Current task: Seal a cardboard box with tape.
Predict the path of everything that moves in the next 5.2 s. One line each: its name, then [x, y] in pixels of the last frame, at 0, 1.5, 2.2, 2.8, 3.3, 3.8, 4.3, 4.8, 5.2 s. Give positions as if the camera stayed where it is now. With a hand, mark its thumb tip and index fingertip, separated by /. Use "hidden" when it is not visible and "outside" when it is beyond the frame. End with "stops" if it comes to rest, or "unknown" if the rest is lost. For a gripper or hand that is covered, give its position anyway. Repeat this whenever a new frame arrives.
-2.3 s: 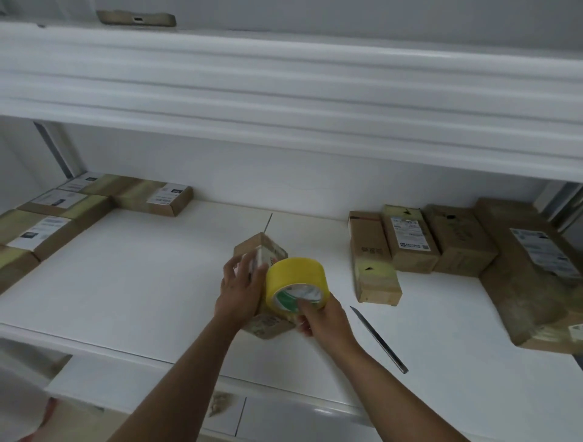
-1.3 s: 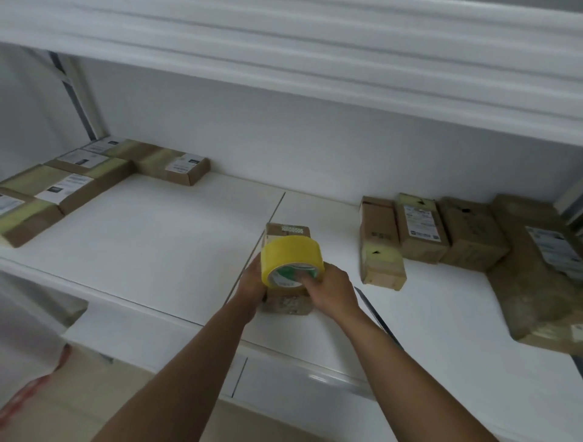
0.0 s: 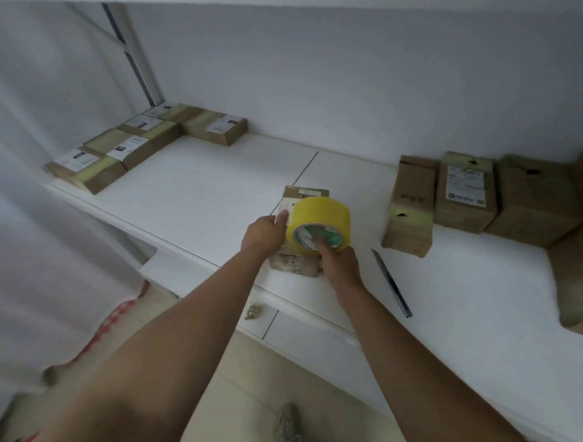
yellow tape roll: [318, 227] [349, 240] [351, 242] [350, 244] [347, 237] [291, 206] [299, 209] [311, 213] [315, 213]
left hand: [284, 210]/[284, 229] [280, 210]/[285, 196] [303, 209]/[305, 198] [326, 205]/[305, 203] [318, 208]/[295, 195] [278, 210]/[285, 208] [277, 203]/[287, 206] [273, 196]/[286, 208] [275, 195]/[282, 204]
right hand: [308, 232]/[316, 246] [348, 243]/[347, 253] [344, 250]/[344, 264] [344, 248]/[345, 264] [336, 248]/[337, 262] [277, 213]/[301, 217] [295, 214]/[303, 216] [308, 218]/[309, 224] [311, 219]/[315, 221]

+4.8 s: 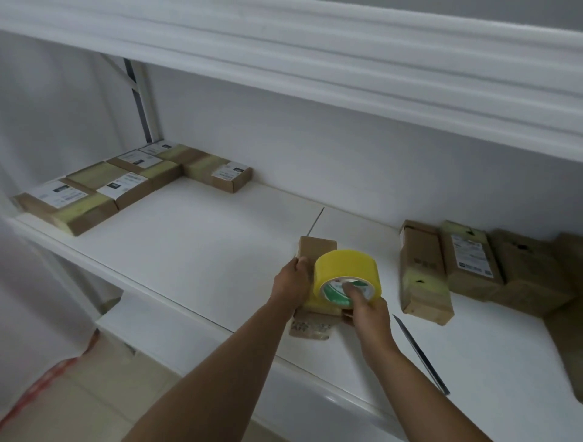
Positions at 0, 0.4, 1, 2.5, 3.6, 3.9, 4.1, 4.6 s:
yellow tape roll: [346, 280] [354, 281] [356, 281] [375, 301] [370, 320] [392, 325] [387, 337] [400, 343]
left hand: [301, 257]/[310, 268] [303, 256]/[303, 263] [316, 258]/[297, 261] [321, 261]/[312, 248] [344, 274]/[346, 253] [357, 281]/[344, 251] [373, 290]/[344, 250] [378, 311]/[347, 251]
right hand: [343, 284]/[344, 291] [347, 286]/[350, 288] [343, 284]/[348, 283] [363, 308]/[363, 309] [368, 327]/[381, 315] [396, 326]/[401, 312] [394, 336]/[396, 318] [396, 351]/[399, 309]

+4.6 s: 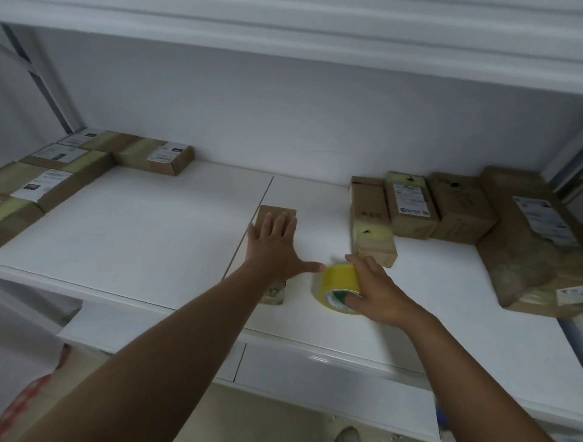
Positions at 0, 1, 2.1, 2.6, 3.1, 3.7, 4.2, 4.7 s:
slim metal utility knife: hidden [382, 229] [346, 225] [336, 236] [327, 242] [323, 241] [326, 237] [317, 242]
left hand: [323, 265]/[291, 215] [293, 239]/[292, 216] [277, 234]/[287, 216] stops
right hand: [344, 298]/[344, 260] [379, 232]/[371, 216] [332, 224]/[325, 233] [323, 235]/[318, 241] [315, 239]/[308, 247] [312, 238]/[307, 245] [314, 239]/[305, 235] [305, 258]/[310, 250]

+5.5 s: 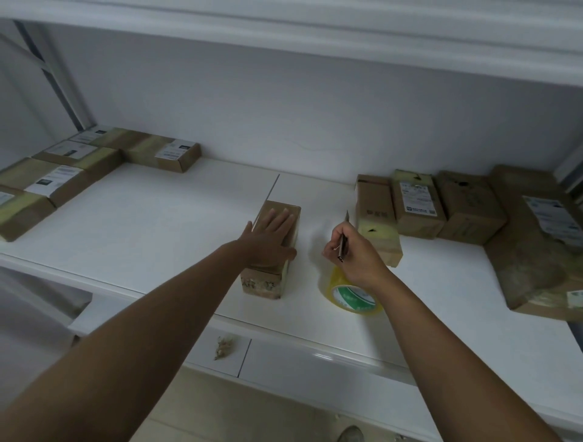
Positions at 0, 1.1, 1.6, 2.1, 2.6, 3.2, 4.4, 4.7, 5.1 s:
yellow tape roll: [353, 291] [355, 293] [360, 293] [381, 303] [405, 312] [404, 310] [400, 307] [392, 300] [392, 300]
slim metal utility knife: [343, 237] [349, 244] [379, 248] [408, 269] [418, 272] [418, 273] [413, 260] [372, 250] [335, 292]
left hand: [293, 251]/[291, 214] [327, 247]/[317, 227] [318, 251]/[317, 257] [321, 270]/[313, 263] [322, 289]/[317, 275] [362, 325]/[354, 297] [374, 343]/[371, 305] [328, 274]/[317, 245] [295, 258]/[257, 226]
right hand: [335, 255]/[329, 247] [347, 264]/[339, 251] [359, 256]/[372, 254] [386, 275]/[400, 275] [395, 288]/[408, 282] [394, 286]/[408, 281] [391, 263]/[410, 261] [365, 245]/[366, 234] [341, 288]/[334, 283]

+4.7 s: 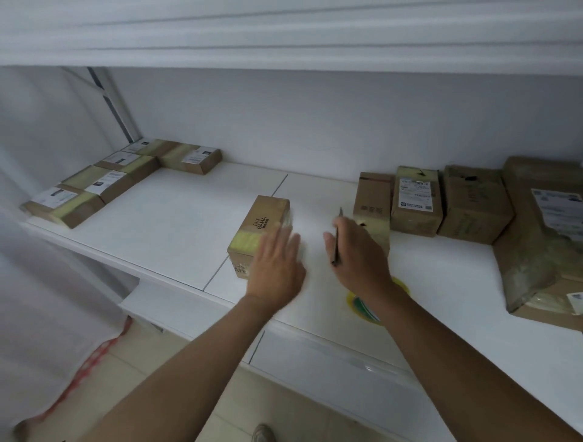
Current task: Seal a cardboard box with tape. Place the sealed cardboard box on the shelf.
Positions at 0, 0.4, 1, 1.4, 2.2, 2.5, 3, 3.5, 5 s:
small cardboard box with red and white label: [259, 234] [268, 235] [268, 234] [240, 213] [165, 209] [140, 200] [150, 190] [128, 195] [165, 170]
slim metal utility knife: [337, 239] [316, 281] [322, 285] [319, 278] stops
left hand: [301, 261]/[295, 235] [278, 247]/[247, 218] [275, 236]/[250, 217] [227, 217]/[228, 209] [121, 207]/[134, 203] [99, 197]/[127, 205] [128, 193]/[134, 191] [75, 184]/[103, 193] [118, 220]/[127, 214]
right hand: [327, 233]/[334, 224] [319, 277]/[316, 273] [304, 261]/[310, 253] [238, 218]/[229, 218] [144, 211]/[152, 213] [145, 194]/[132, 200] [156, 184]/[139, 191] [112, 198]/[121, 201] [147, 180]/[158, 163]

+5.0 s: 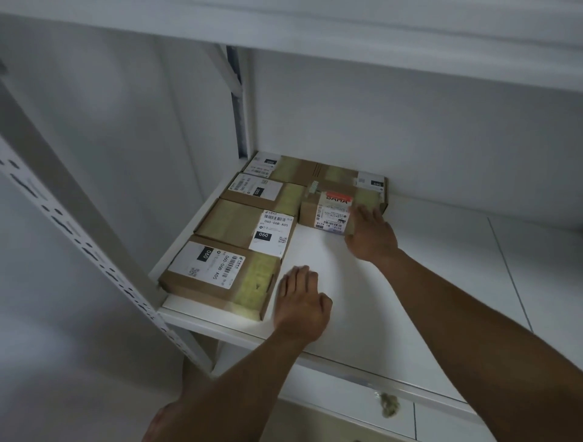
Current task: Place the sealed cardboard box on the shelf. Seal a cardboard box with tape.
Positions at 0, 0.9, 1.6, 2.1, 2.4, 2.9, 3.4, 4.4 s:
left hand: [319, 298]/[311, 282] [382, 294]/[370, 267] outside outside outside outside outside outside/[581, 342]
right hand: [348, 234]/[354, 206] [481, 312]/[487, 276] outside outside outside outside outside outside

